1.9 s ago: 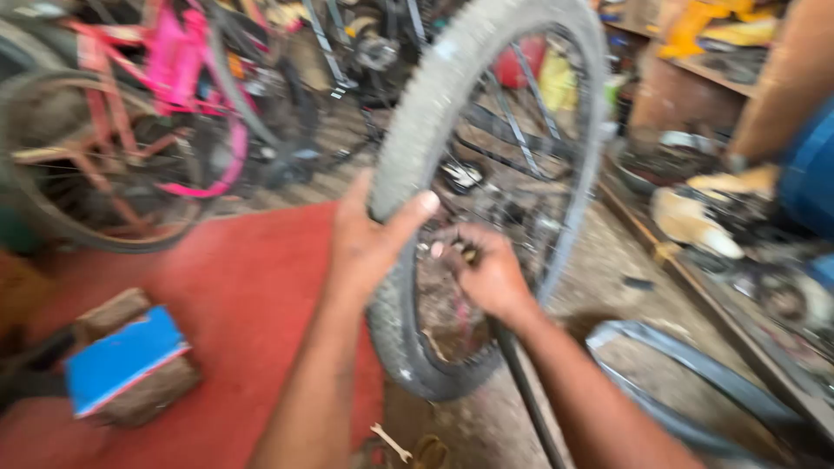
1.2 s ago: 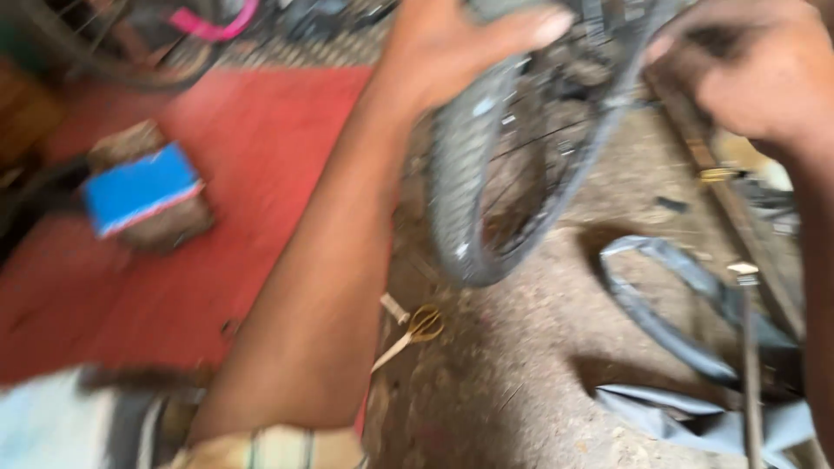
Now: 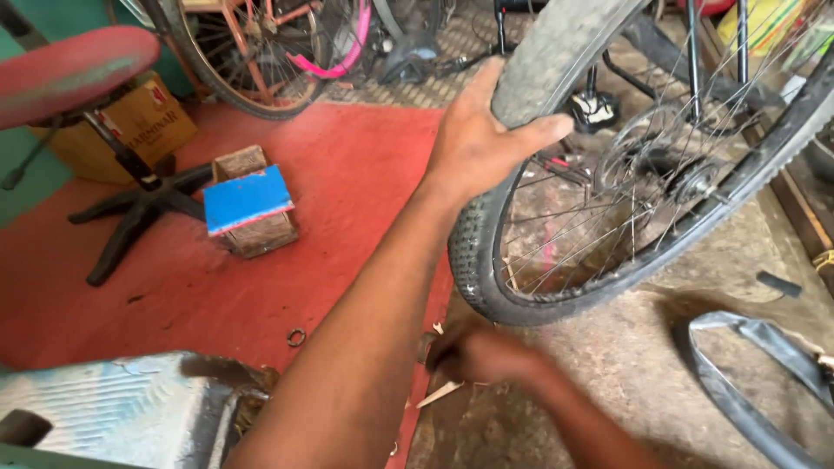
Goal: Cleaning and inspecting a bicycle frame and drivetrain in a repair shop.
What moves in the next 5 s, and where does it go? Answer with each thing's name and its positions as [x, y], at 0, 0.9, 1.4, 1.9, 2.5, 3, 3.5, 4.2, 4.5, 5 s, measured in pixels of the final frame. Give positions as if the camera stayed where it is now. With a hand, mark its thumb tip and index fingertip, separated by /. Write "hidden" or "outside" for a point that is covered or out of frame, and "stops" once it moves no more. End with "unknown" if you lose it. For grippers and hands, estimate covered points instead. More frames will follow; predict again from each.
bicycle wheel with knobby tire: [652, 150] [692, 136] [693, 140] [701, 140] [695, 142] [695, 144] [696, 139] [696, 140] [707, 140] [713, 139]
left hand: [564, 126]/[524, 68] [568, 132]/[531, 81] [568, 137]/[530, 87] [573, 139]/[518, 80] [573, 146]/[535, 92] [578, 145]/[536, 92] [576, 144]/[534, 89] [577, 141]/[529, 83] [590, 139]/[542, 81] [598, 135]/[536, 73]
right hand: [452, 365]/[435, 364] [541, 177]/[532, 173] [540, 183]/[530, 179] [542, 171]/[533, 185] [536, 177]/[523, 192] [536, 180]/[520, 193] [538, 178]/[524, 201] [538, 184]/[530, 183] [539, 183]/[524, 195] [545, 181]/[528, 182]

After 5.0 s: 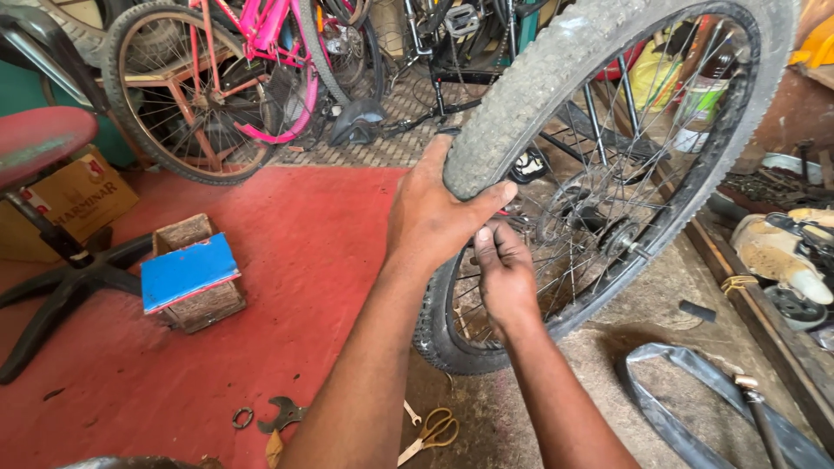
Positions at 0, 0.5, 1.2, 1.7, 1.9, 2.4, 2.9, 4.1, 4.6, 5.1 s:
bicycle wheel with knobby tire: [605, 189] [606, 189] [615, 191] [608, 191] [608, 187] [599, 173] [622, 174] [611, 178] [562, 185] [571, 190]
left hand: [512, 192]/[453, 140] [511, 194]/[458, 142] [518, 193]/[461, 143] [519, 200]/[466, 145] [517, 191]/[468, 144] [511, 183]/[469, 141] [515, 190]/[470, 141] [498, 182]/[454, 145] [481, 197]/[446, 145] [536, 159]/[484, 100]
right hand: [478, 231]/[464, 232] [481, 231]/[465, 234] [486, 230]/[474, 231] [709, 182]/[672, 180] [745, 165]/[704, 167] [688, 235]/[670, 236] [731, 202]/[709, 208] [467, 230]/[455, 230] [616, 221]/[620, 225] [602, 255]/[605, 249]

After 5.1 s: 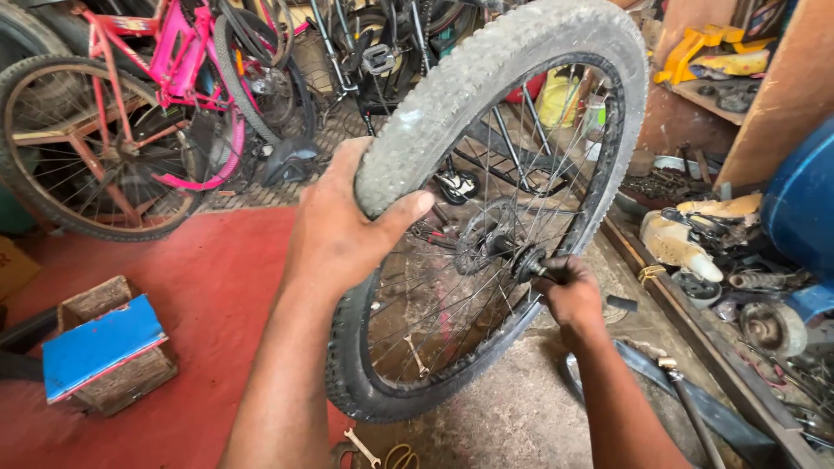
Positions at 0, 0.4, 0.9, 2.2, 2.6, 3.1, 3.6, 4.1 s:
bicycle wheel with knobby tire: [491, 219] [480, 218] [503, 247] [394, 287] [398, 274] [503, 263] [562, 178] [554, 162]
left hand: [430, 201]/[380, 148] [374, 221]/[335, 153] [447, 192]/[405, 159] [284, 227]/[375, 172] [389, 289]/[389, 283] [450, 305]/[439, 291] [492, 252]/[480, 248] [500, 199]/[491, 200]
right hand: [538, 274]/[542, 267] [577, 258]/[573, 251] [630, 162]/[653, 122] [490, 289]/[500, 295] [498, 294]/[506, 302] [583, 205]/[602, 110] outside [557, 97]/[572, 30]

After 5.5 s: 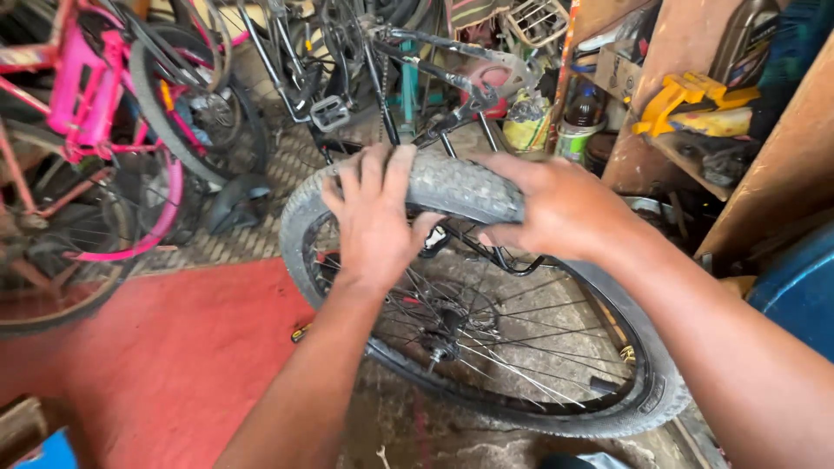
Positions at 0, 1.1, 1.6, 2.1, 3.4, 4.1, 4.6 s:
bicycle wheel with knobby tire: [476, 300] [778, 300] [747, 280] [716, 261] hidden hidden [678, 252]
black bicycle frame with fork and chainring: [391, 111] [391, 111] [360, 119] [353, 127] hidden [364, 142] [397, 122]
left hand: [437, 219]/[408, 144] [584, 190]/[554, 150] [479, 172]/[472, 124] [469, 152]/[463, 109] [301, 250]/[296, 231] [314, 149]/[297, 129] [392, 185]/[383, 166]
right hand: [485, 244]/[477, 157] [830, 186]/outside unknown

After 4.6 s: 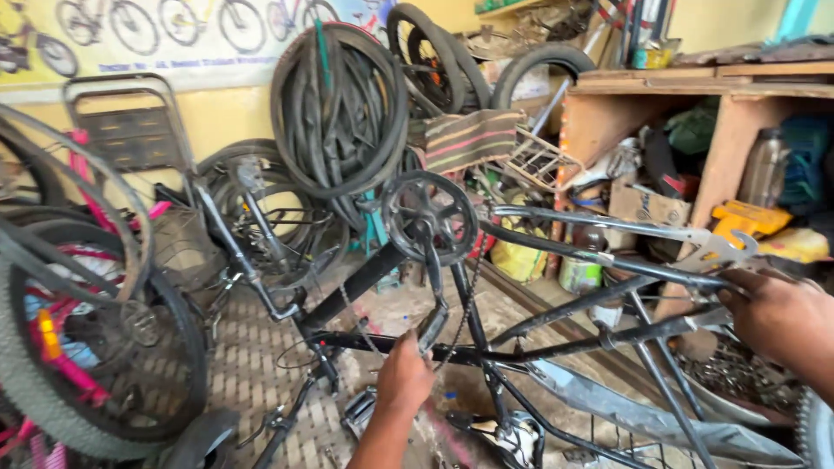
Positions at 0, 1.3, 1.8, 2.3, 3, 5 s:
black bicycle frame with fork and chainring: [463, 306] hidden hidden [457, 308] [423, 276] [507, 310]
left hand: [430, 354]/[412, 330] [360, 237]/[362, 235] [257, 251]/[246, 250] [255, 254]/[226, 245] [284, 251]/[272, 239] outside

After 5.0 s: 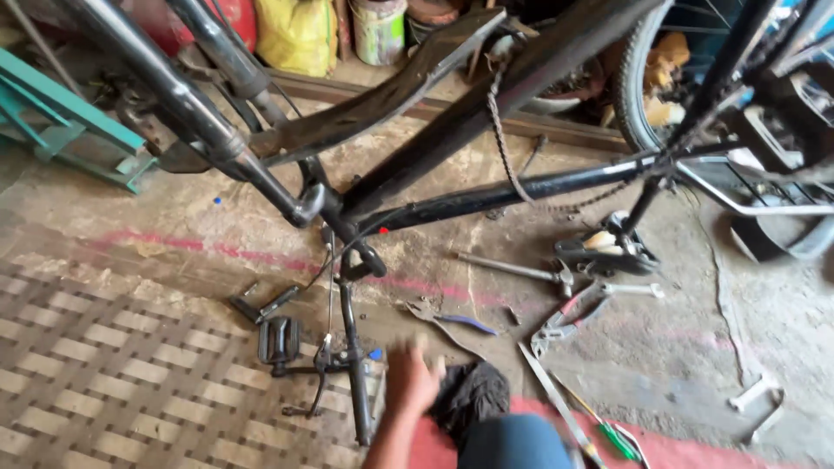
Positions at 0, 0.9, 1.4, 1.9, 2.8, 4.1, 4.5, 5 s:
black bicycle frame with fork and chainring: [521, 137] [521, 137] [310, 178] [268, 177] [217, 167] [245, 166] [259, 180] [248, 207]
black cleaning rag: [469, 395] [373, 185] [153, 42] [30, 25] outside outside outside [88, 64]
left hand: [437, 360]/[420, 342] [392, 172]/[390, 172] outside outside outside outside outside outside
right hand: [791, 111]/[785, 125] [378, 145]/[347, 158] outside outside outside outside outside [100, 60]/outside

